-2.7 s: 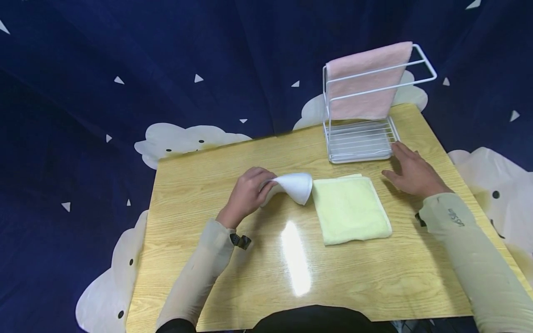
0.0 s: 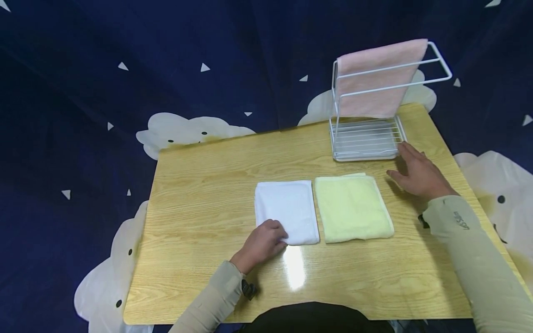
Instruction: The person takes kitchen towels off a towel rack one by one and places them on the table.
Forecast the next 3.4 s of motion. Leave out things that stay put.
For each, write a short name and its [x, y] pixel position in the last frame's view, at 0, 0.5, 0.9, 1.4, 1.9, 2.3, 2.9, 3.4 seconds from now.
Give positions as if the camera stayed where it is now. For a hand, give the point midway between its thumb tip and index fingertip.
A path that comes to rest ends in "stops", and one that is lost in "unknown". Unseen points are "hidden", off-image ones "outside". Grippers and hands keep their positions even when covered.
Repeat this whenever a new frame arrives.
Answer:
left hand: [289, 240] [291, 240] [295, 222] [308, 200] [327, 170] [335, 140] [348, 105] unknown

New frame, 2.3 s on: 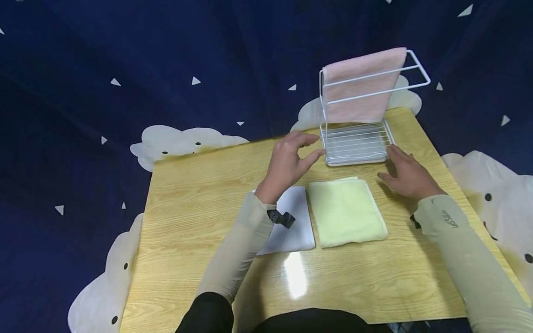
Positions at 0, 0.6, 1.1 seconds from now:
left hand: [323, 145] [333, 111] unknown

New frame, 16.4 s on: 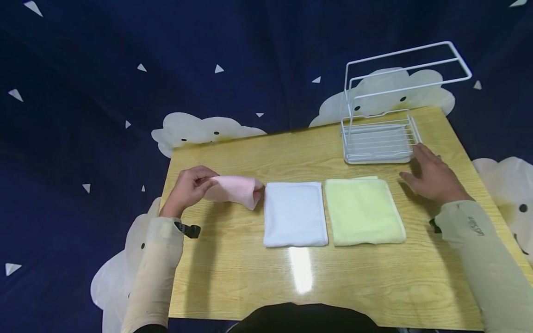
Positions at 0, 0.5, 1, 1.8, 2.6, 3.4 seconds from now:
pink towel: [233, 190] [238, 198] [240, 204] [240, 210] [239, 215] hidden
left hand: [220, 180] [219, 192] [223, 207] [227, 220] [230, 231] unknown

